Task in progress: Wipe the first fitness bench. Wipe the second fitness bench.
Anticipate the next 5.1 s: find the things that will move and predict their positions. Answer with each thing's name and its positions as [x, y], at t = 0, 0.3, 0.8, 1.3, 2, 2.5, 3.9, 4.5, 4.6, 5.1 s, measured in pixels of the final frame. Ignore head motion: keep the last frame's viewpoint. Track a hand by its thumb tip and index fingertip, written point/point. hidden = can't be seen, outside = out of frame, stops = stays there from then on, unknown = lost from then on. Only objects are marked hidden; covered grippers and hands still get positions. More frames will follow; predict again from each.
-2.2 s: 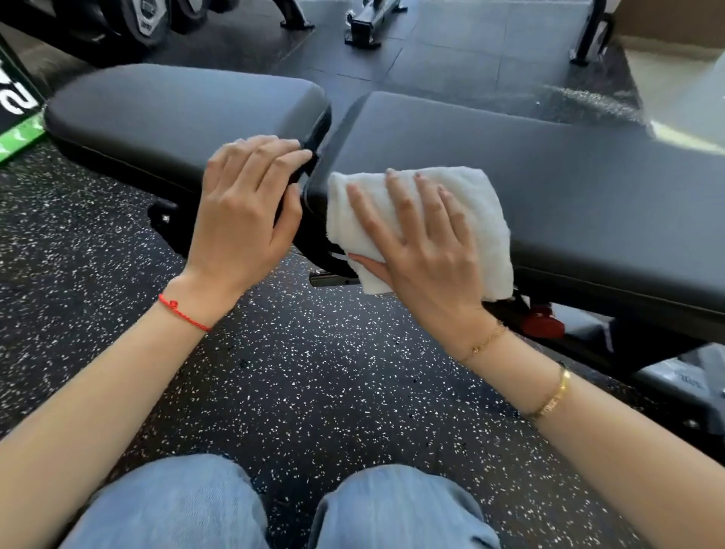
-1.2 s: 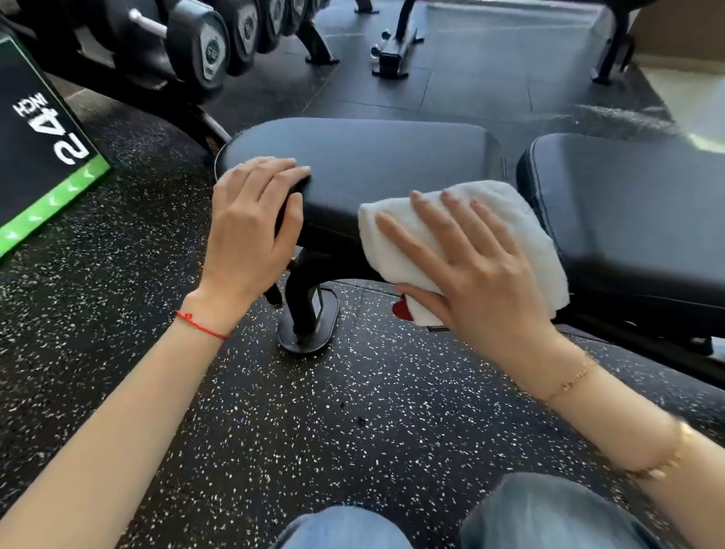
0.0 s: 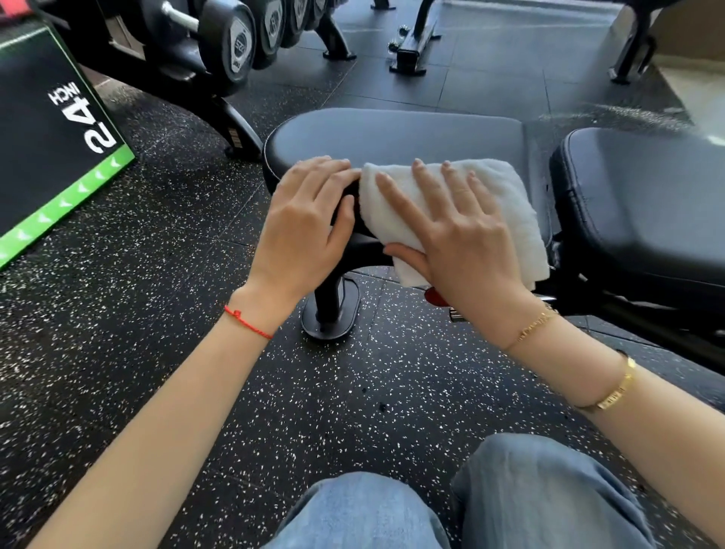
white folded towel: [453, 221] [513, 232] [595, 157] hidden hidden hidden hidden outside outside outside
left hand: [348, 194]/[351, 171] [417, 206]/[412, 190] [490, 154]/[482, 142] unknown
right hand: [389, 242]/[392, 174] [458, 246]/[450, 199] [581, 149]/[568, 127] unknown

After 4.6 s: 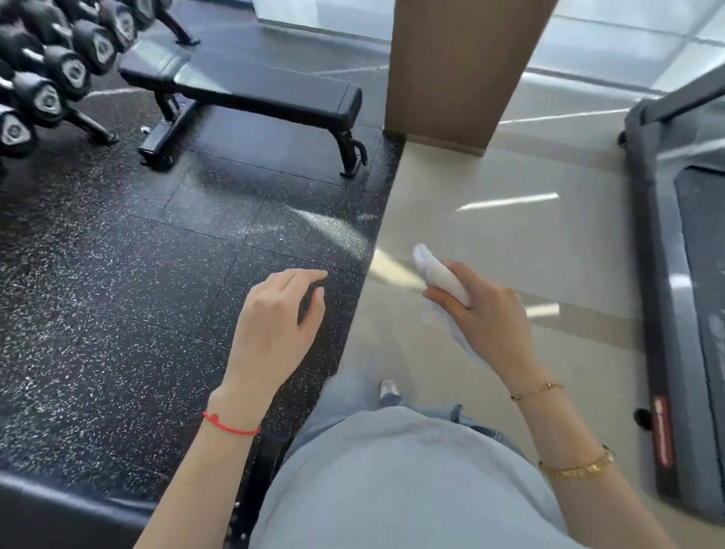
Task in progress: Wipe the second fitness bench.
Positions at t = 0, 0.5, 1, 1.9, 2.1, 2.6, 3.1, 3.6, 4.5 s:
white folded towel: [446, 292] [377, 132] [312, 8] [314, 7] [319, 38] [320, 89] [324, 93] [321, 91] [319, 84]
left hand: [315, 294]/[321, 278] [289, 140]/[291, 133] outside outside [284, 32]/[289, 32] [295, 88]/[299, 85] stops
right hand: [431, 288]/[431, 267] [367, 134]/[367, 121] [304, 10]/[306, 3] [308, 8]/[314, 2] [314, 41]/[321, 34] [309, 90]/[315, 83] [314, 88]/[317, 81] [312, 87]/[313, 78] [308, 78]/[309, 72]

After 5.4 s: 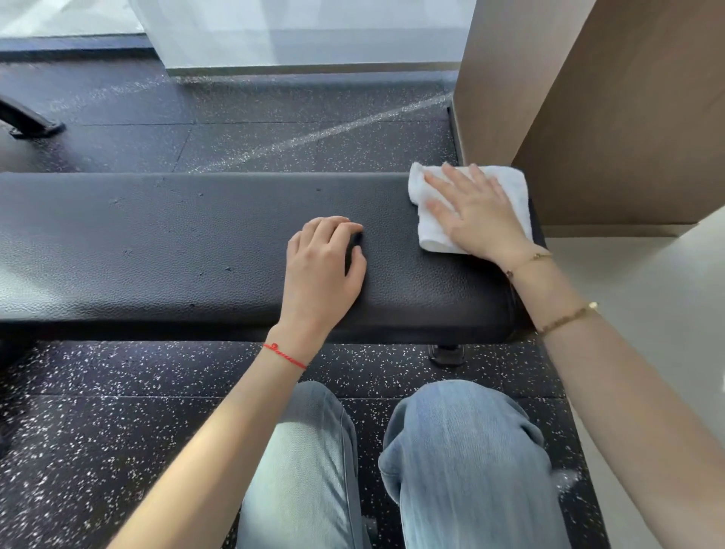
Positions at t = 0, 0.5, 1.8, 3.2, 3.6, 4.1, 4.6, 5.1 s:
white folded towel: [470, 209] [500, 222] [373, 207] [440, 241] [483, 261] [464, 301] [474, 303] [457, 304]
left hand: [353, 249]/[354, 232] [380, 253]/[377, 232] [327, 261]/[326, 240] stops
right hand: [430, 200]/[425, 174] [462, 210]/[459, 184] [333, 211]/[320, 184] [392, 240]/[390, 204] [434, 256]/[433, 218] [422, 315]/[414, 273] [425, 325]/[430, 277] [412, 332]/[407, 280]

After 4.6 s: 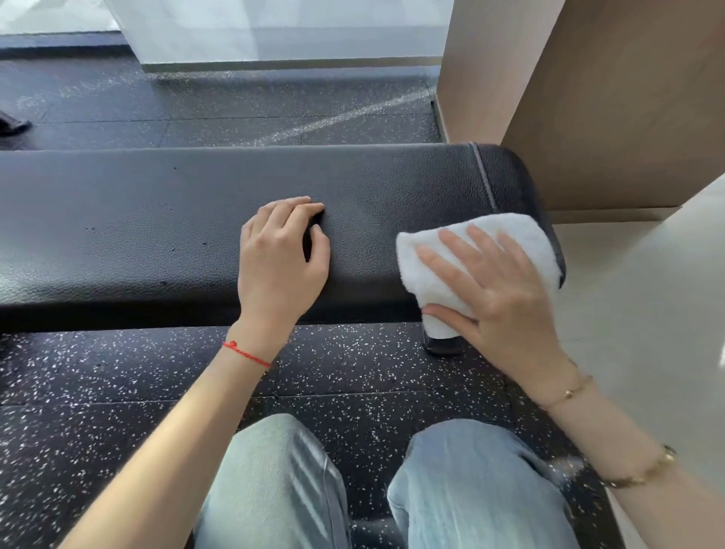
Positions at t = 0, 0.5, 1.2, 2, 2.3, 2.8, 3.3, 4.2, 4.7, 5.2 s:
white folded towel: [477, 269] [459, 271] [518, 278] [478, 278] [487, 274] [493, 223] [463, 195] [473, 199] [495, 216] [515, 278]
left hand: [313, 227]/[318, 211] [317, 227]/[316, 211] [361, 246]/[355, 223] [350, 245]/[352, 222] stops
right hand: [425, 296]/[429, 244] [411, 303]/[404, 248] [473, 302]/[466, 254] [419, 306]/[419, 249] [432, 295]/[429, 238] [447, 205]/[437, 172] [418, 184]/[411, 149] [432, 193]/[422, 157] [455, 208]/[445, 169] [468, 305]/[460, 256]

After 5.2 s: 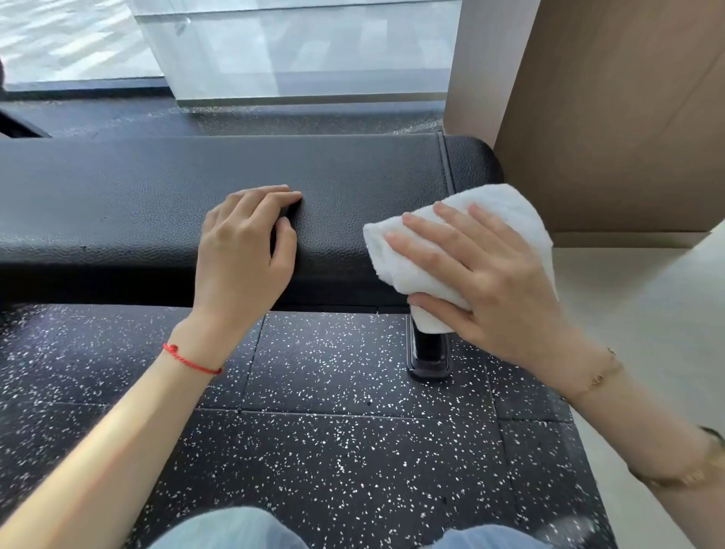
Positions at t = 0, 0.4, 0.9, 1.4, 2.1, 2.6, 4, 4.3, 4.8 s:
white folded towel: [462, 252] [433, 259] [400, 261] [363, 242] [178, 194] [173, 166] [102, 246] [90, 250] [126, 259]
left hand: [281, 219]/[293, 199] [280, 218]/[294, 198] [279, 219]/[293, 199] [204, 207]/[222, 182] [2, 196]/[27, 184] [18, 197]/[36, 173] [2, 194]/[29, 181] outside/[26, 182] [6, 197]/[33, 183]
right hand: [409, 284]/[401, 228] [381, 287]/[367, 232] [357, 296]/[329, 238] [300, 285]/[274, 214] [105, 192]/[111, 159] [112, 151]/[127, 127] [54, 267]/[60, 214] [24, 270]/[32, 214] [75, 277]/[66, 221]

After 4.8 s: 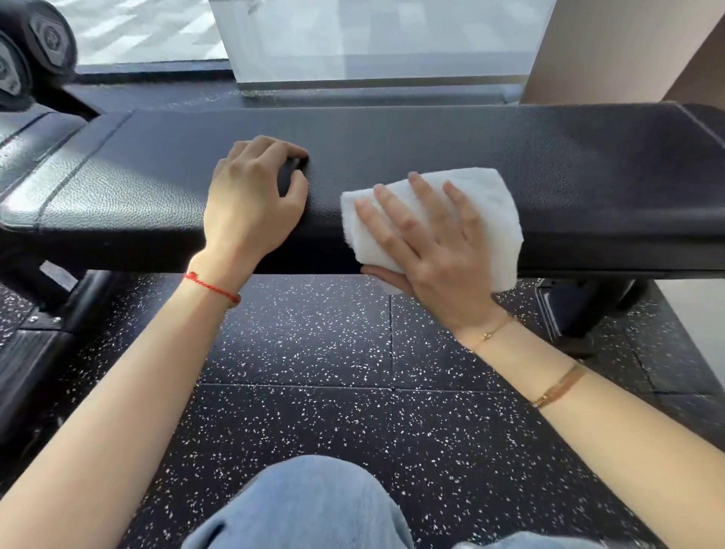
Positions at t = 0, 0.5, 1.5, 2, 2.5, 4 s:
white folded towel: [434, 229] [480, 232] [459, 196] [470, 154] [441, 124] [451, 212]
right hand: [364, 248]/[376, 190] [406, 265]/[414, 199] [392, 182]/[393, 147] [416, 150]/[416, 120] [392, 125]/[391, 98] [385, 237]/[399, 185]

